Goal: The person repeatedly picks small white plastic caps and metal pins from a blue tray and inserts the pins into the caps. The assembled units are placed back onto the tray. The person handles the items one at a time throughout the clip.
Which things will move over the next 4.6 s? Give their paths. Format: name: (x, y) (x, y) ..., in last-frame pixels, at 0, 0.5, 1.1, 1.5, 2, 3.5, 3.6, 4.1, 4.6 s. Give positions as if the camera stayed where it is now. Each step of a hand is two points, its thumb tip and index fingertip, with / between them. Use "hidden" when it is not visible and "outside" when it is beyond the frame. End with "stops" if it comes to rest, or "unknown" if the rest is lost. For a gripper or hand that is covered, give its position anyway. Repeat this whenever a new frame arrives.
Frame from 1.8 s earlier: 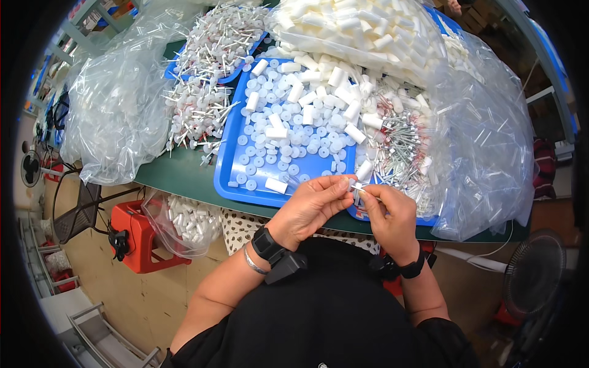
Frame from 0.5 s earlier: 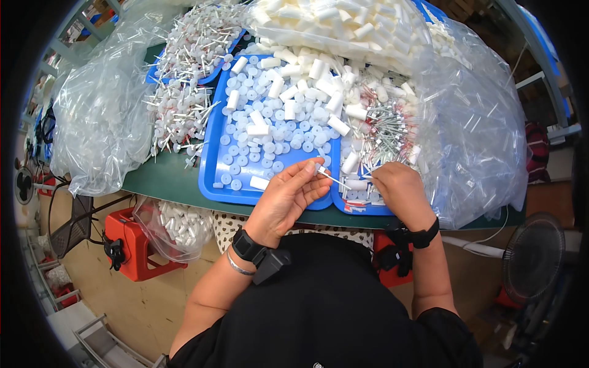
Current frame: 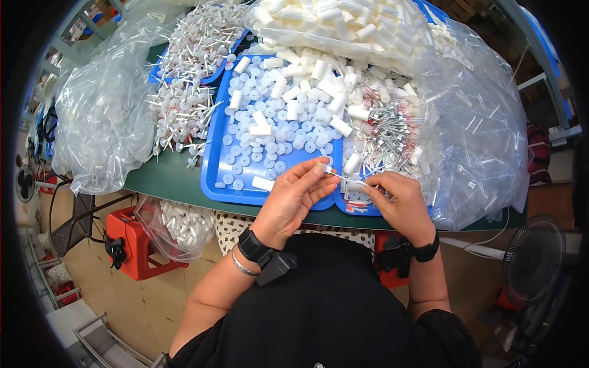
white plastic cap: (325, 167) (330, 172) (214, 109) hidden hidden hidden hidden hidden hidden
metal pin with white collar: (342, 178) (347, 180) (229, 109) hidden hidden hidden hidden hidden hidden
white plastic cap: hidden hidden hidden hidden hidden (339, 178) (338, 178) (341, 180) (323, 166)
left hand: (317, 166)/(326, 161) (325, 173)/(334, 164) (209, 115)/(219, 110) (302, 171)/(302, 153) (316, 173)/(318, 156) (328, 177)/(338, 174) (329, 180)/(340, 177) (333, 178)/(344, 179) (313, 164)/(325, 166)
right hand: (368, 190)/(371, 185) (363, 188)/(365, 185) (382, 173)/(380, 161) (395, 174)/(395, 166) (395, 170)/(394, 165) (355, 185)/(356, 180) (353, 189)/(353, 182) (356, 189)/(354, 180) (384, 187)/(382, 182)

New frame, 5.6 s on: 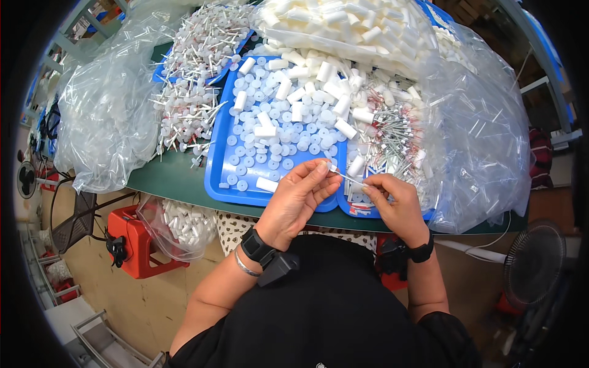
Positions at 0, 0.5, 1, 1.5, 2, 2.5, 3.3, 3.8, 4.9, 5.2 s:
white plastic cap: (329, 166) (343, 182) (336, 177) hidden hidden hidden hidden hidden hidden hidden
white plastic cap: hidden hidden hidden hidden hidden (330, 160) (333, 176) (337, 179) (345, 180) (324, 166)
metal pin with white collar: hidden hidden hidden hidden hidden (396, 171) (375, 177) (380, 173) (351, 184) (339, 178)
left hand: (320, 165)/(328, 163) (335, 181)/(343, 179) (328, 173)/(332, 172) (279, 141)/(282, 130) (320, 172)/(323, 162) (329, 159)/(336, 157) (320, 166)/(341, 172) (326, 170)/(345, 174) (337, 177)/(348, 175) (314, 161)/(329, 164)
right hand: (368, 190)/(369, 184) (357, 189)/(349, 191) (342, 192)/(340, 187) (392, 185)/(392, 181) (395, 177)/(395, 176) (392, 176)/(396, 160) (372, 178)/(371, 172) (374, 175)/(376, 169) (358, 187)/(352, 182) (391, 184)/(389, 178)

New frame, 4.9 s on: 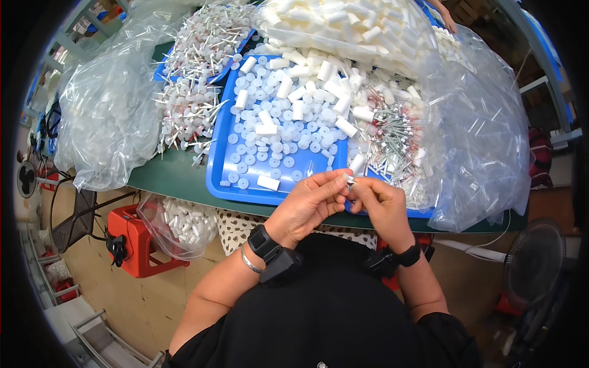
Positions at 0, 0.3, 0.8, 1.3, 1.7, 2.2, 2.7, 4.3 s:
white plastic cap: (346, 178) (325, 164) (328, 167) (329, 167) (338, 175) hidden hidden hidden
metal pin with white collar: (352, 182) (340, 176) (345, 175) (348, 177) (345, 181) hidden hidden hidden
left hand: (337, 175)/(348, 173) (315, 159)/(330, 162) (320, 163)/(332, 162) (322, 166)/(332, 162) (329, 173)/(337, 164) (277, 132)/(280, 119) (308, 159)/(314, 148) (329, 170)/(339, 172)
right hand: (358, 185)/(353, 180) (391, 182)/(389, 177) (379, 185)/(381, 182) (371, 187)/(374, 182) (354, 180)/(344, 192) (390, 156)/(394, 154) (401, 165)/(405, 167) (369, 189)/(371, 188)

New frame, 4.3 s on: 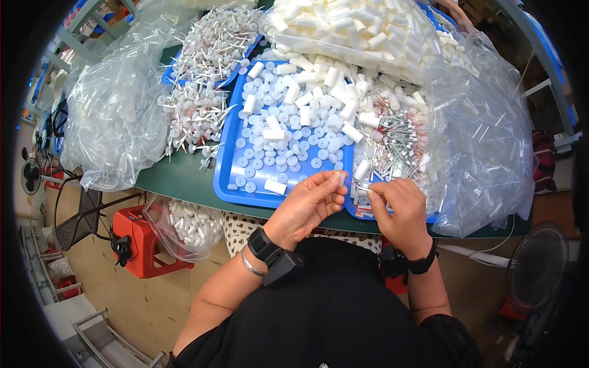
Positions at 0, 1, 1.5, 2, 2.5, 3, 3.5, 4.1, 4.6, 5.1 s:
white plastic cap: (341, 177) (350, 186) (331, 173) (335, 173) (331, 172) (343, 182) (245, 115) hidden hidden hidden
metal pin with white collar: (366, 189) (357, 189) (345, 181) (350, 179) (349, 179) (358, 188) (256, 118) hidden hidden hidden
metal pin with white collar: hidden hidden hidden hidden hidden hidden hidden hidden (406, 164) (387, 176)
left hand: (335, 174)/(345, 177) (341, 183)/(352, 185) (322, 169)/(332, 172) (328, 170)/(339, 169) (325, 171)/(334, 169) (337, 181)/(347, 177) (236, 122)/(251, 115) (325, 165)/(328, 152) (319, 172)/(322, 164) (336, 174)/(344, 165)
right hand: (374, 194)/(376, 192) (359, 199)/(362, 195) (386, 192)/(386, 191) (379, 192)/(380, 183) (377, 191)/(378, 186) (367, 192)/(369, 188) (385, 170)/(385, 163) (393, 176)/(388, 171) (401, 172)/(401, 165) (379, 181)/(377, 173)

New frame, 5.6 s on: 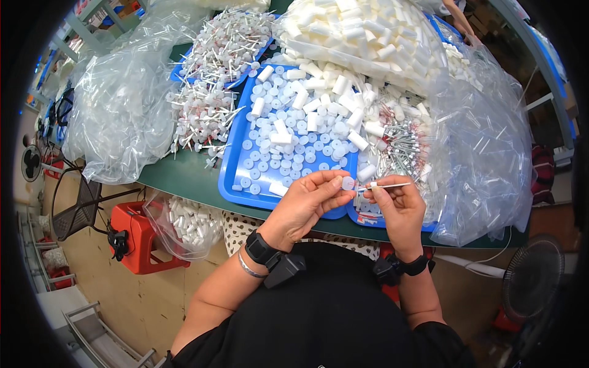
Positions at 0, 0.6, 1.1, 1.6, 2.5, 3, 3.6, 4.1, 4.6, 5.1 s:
white plastic cap: (348, 183) (347, 188) (343, 188) (349, 192) (350, 191) (353, 192) (353, 195) (347, 190) (341, 186) (342, 181)
metal pin with white collar: (385, 186) (380, 194) (380, 196) (369, 199) (357, 194) (359, 195) (357, 198) (352, 197) (354, 203) (357, 190)
left hand: (337, 179)/(346, 176) (341, 184)/(348, 179) (337, 183)/(347, 182) (342, 188)/(351, 186) (342, 191)/(352, 193) (347, 190)/(356, 195) (344, 192)/(354, 195) (338, 187)/(349, 190) (332, 183)/(341, 184) (336, 180)/(345, 173)
right hand: (377, 191)/(379, 182) (368, 198)/(371, 191) (370, 199)/(374, 192) (364, 202)/(367, 197) (363, 204)/(364, 194) (371, 207)/(366, 195) (365, 207)/(365, 206) (358, 207)/(360, 203) (387, 193)/(390, 194) (381, 197)/(381, 190)

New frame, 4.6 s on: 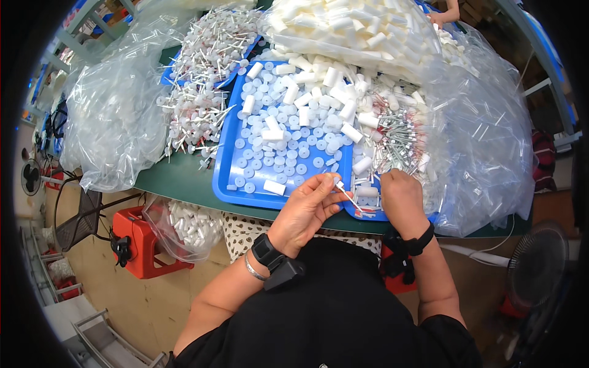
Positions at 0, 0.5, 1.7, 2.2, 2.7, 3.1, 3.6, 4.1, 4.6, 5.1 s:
white plastic cap: (336, 180) (336, 175) (342, 182) (279, 136) hidden hidden hidden hidden hidden hidden
metal pin with white collar: (350, 198) (353, 184) (358, 186) (291, 141) hidden hidden hidden hidden hidden hidden
metal pin with white collar: hidden hidden hidden hidden hidden hidden (385, 177) (381, 178) (378, 178) (353, 187)
left hand: (327, 178)/(336, 179) (330, 175)/(339, 167) (337, 182)/(346, 172) (267, 142)/(275, 131) (309, 171)/(313, 154) (313, 170)/(316, 160) (334, 181)/(341, 165) (331, 180)/(340, 176) (330, 178)/(338, 178) (336, 181)/(347, 181)
right hand: (385, 185)/(388, 186) (378, 190)/(378, 182) (366, 191)/(367, 187) (370, 181)/(372, 171) (392, 162)/(397, 160) (410, 168)/(412, 164) (395, 175)/(388, 170) (391, 174)/(385, 173) (386, 175)/(382, 172) (362, 193)/(362, 185)

